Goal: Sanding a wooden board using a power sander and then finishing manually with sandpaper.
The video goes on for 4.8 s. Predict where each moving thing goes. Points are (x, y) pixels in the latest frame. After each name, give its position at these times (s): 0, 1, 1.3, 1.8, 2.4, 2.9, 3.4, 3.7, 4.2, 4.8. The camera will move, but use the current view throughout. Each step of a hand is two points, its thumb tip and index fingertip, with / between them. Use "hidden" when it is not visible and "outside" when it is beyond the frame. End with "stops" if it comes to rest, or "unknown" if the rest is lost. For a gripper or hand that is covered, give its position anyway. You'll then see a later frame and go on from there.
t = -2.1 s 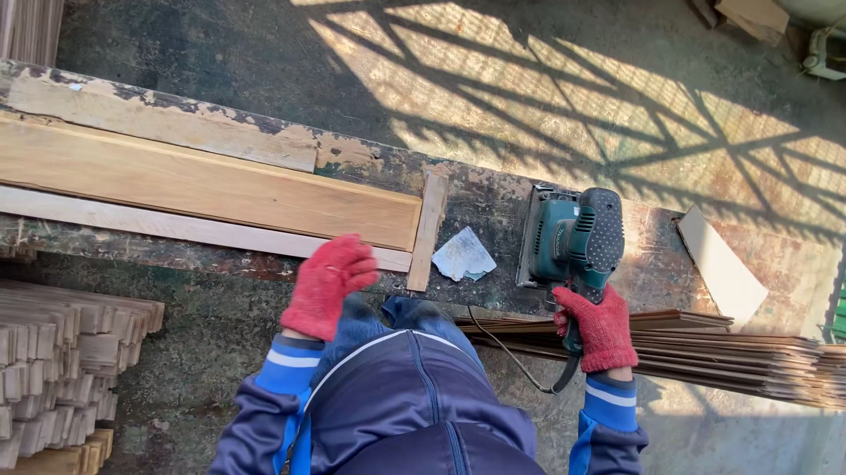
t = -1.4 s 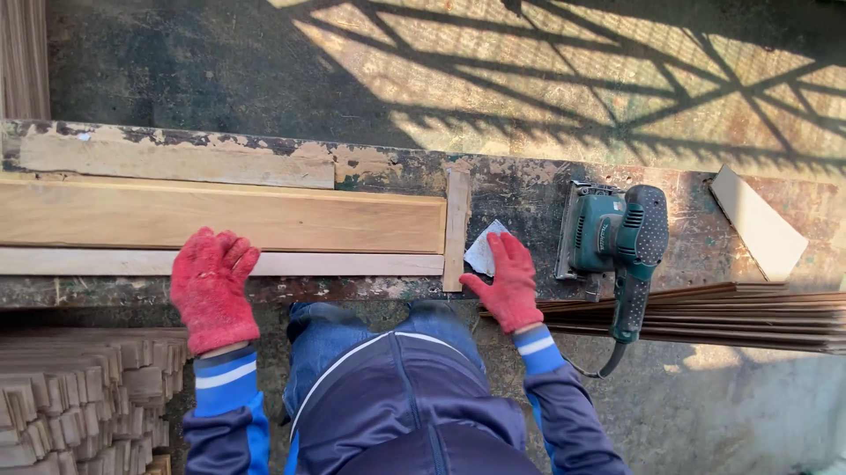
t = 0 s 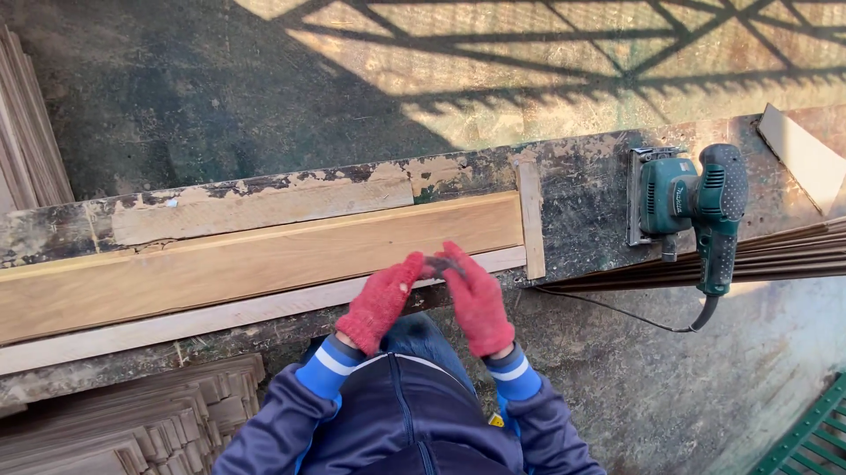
pale blue sandpaper piece: (438, 267) (429, 202) (448, 203) (416, 230) (476, 227) (496, 221) (408, 212) (345, 196) (449, 177) (419, 194)
left hand: (427, 258)/(431, 271) (202, 239)/(146, 220) (198, 233)/(146, 217) (198, 232)/(147, 211) (203, 229)/(152, 208) (201, 228)/(154, 207) (192, 226)/(144, 203) (186, 215)/(137, 192) (174, 213)/(126, 174) (176, 211)/(130, 171)
right hand: (447, 270)/(447, 241) (407, 230)/(413, 196) (429, 231)/(431, 195) (408, 264)/(392, 231) (449, 257)/(445, 228) (469, 249)/(467, 222) (397, 244)/(390, 210) (312, 228)/(318, 196) (416, 188)/(437, 165) (372, 213)/(401, 187)

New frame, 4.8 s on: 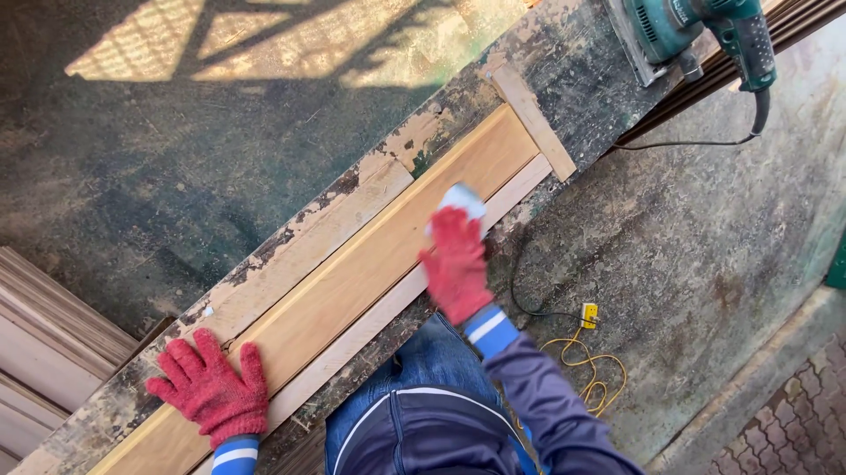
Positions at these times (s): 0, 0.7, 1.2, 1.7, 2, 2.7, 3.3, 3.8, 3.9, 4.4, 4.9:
pale blue sandpaper piece: (457, 211) (463, 213) (436, 237) (460, 223) (504, 191) (396, 282) (439, 208) (367, 269) (445, 191) (408, 259) (468, 215)
right hand: (422, 253)/(437, 214) (458, 239)/(457, 211) (430, 266)/(415, 250) (456, 247)/(445, 230) (486, 213)/(479, 202) (404, 297)/(391, 278) (448, 230)/(423, 221) (387, 282)/(358, 270) (447, 211)/(430, 204) (423, 282)/(397, 264) (473, 246)/(453, 225)

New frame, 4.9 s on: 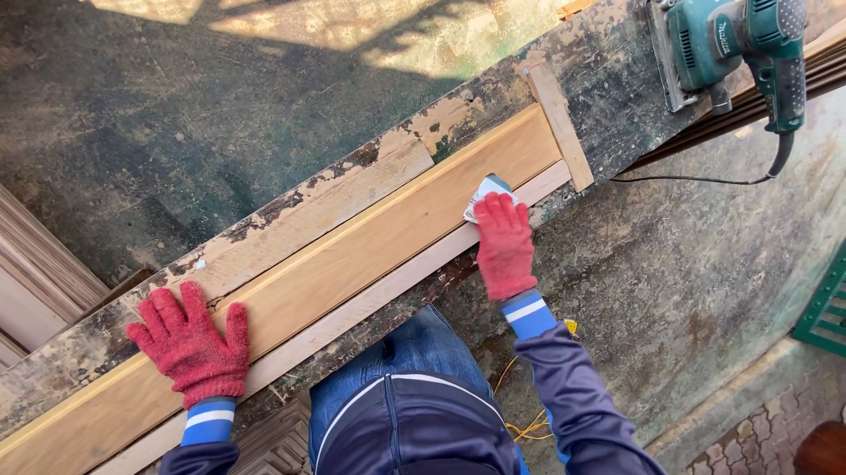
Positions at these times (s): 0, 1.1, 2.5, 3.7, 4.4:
pale blue sandpaper piece: (489, 199) (480, 188) (484, 192) (330, 284) (445, 230)
left hand: (240, 304)/(188, 287) (252, 309)/(201, 291) (254, 305)/(205, 288) (257, 299)/(210, 281) (258, 299)/(210, 281)
right hand: (489, 231)/(473, 207) (467, 215)/(457, 200) (476, 216)/(469, 201) (343, 302)/(322, 281) (449, 256)/(429, 234)

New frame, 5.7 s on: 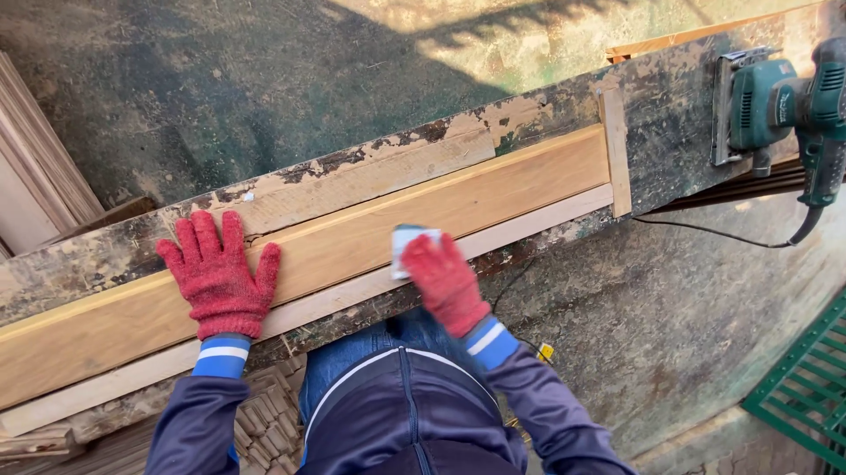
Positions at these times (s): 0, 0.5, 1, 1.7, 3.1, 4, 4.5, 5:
pale blue sandpaper piece: (415, 248) (373, 251) (399, 244) (520, 204) (493, 205) (417, 237) (464, 220) (447, 224)
left hand: (276, 249)/(228, 215) (279, 247)/(236, 216) (277, 246)/(233, 215) (277, 248)/(235, 218) (278, 246)/(236, 218) (198, 207)/(138, 196) (183, 199)/(125, 186) (178, 199)/(124, 186)
right hand: (426, 273)/(408, 250) (393, 270)/(364, 258) (419, 265)/(392, 246) (507, 228)/(501, 214) (486, 231)/(476, 215) (427, 270)/(398, 251) (479, 247)/(445, 240) (461, 251)/(424, 245)

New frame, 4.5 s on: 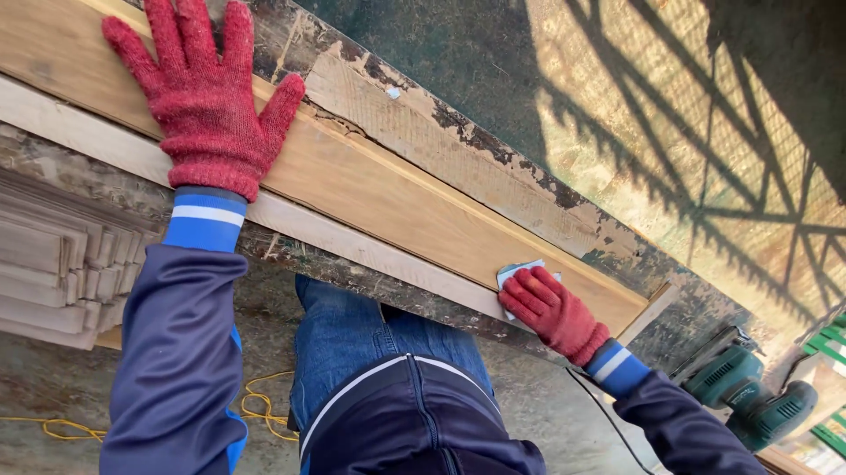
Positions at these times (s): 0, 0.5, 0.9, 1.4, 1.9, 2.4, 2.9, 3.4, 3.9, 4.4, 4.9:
pale blue sandpaper piece: (524, 282) (510, 277) (416, 227) (403, 212) (387, 199) (421, 229) (450, 252) (562, 301) (493, 243) (398, 177) (393, 160)
left hand: (303, 72)/outside (296, 67)/outside (297, 64)/outside (295, 65)/outside (291, 64)/outside (294, 64)/outside (305, 75)/outside (300, 77)/(236, 2) (288, 70)/(220, 0) (281, 87)/(214, 19) (268, 85)/(205, 18)
right hand: (517, 311)/(497, 288) (501, 305)/(479, 281) (422, 273)/(398, 246) (397, 254)/(386, 224) (382, 241)/(368, 210) (417, 270)/(400, 242) (437, 286)/(424, 260) (542, 317)/(535, 295) (472, 268)/(471, 240) (380, 213)/(388, 177) (365, 196)/(375, 162)

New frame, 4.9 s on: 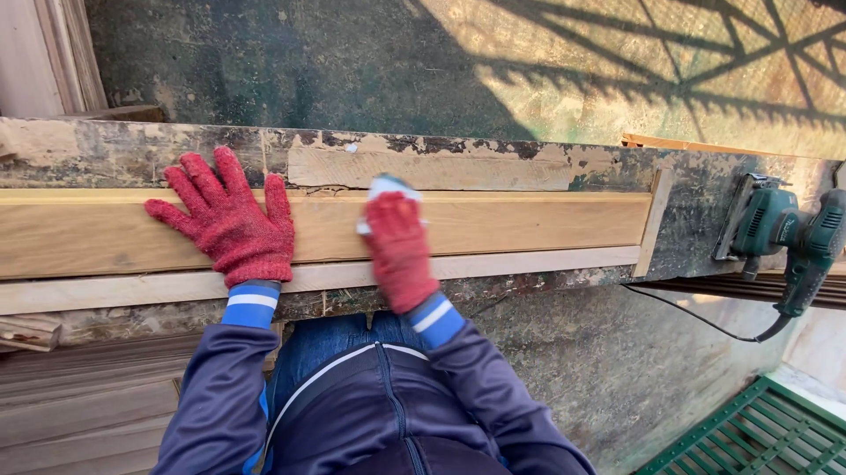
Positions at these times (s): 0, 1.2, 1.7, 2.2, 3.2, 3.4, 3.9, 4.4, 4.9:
pale blue sandpaper piece: (390, 202) (582, 270) (502, 264) (520, 262) (485, 257) (420, 243) (458, 256) (479, 268) (489, 266)
left hand: (278, 179)/(221, 148) (268, 176)/(208, 155) (306, 200)/(247, 187) stops
right hand: (377, 238)/(376, 209) (574, 299)/(563, 275) (499, 292)/(483, 273) (519, 289)/(498, 273) (486, 284)/(462, 269) (431, 274)/(405, 258) (465, 286)/(441, 270) (486, 295)/(463, 279) (486, 299)/(465, 277)

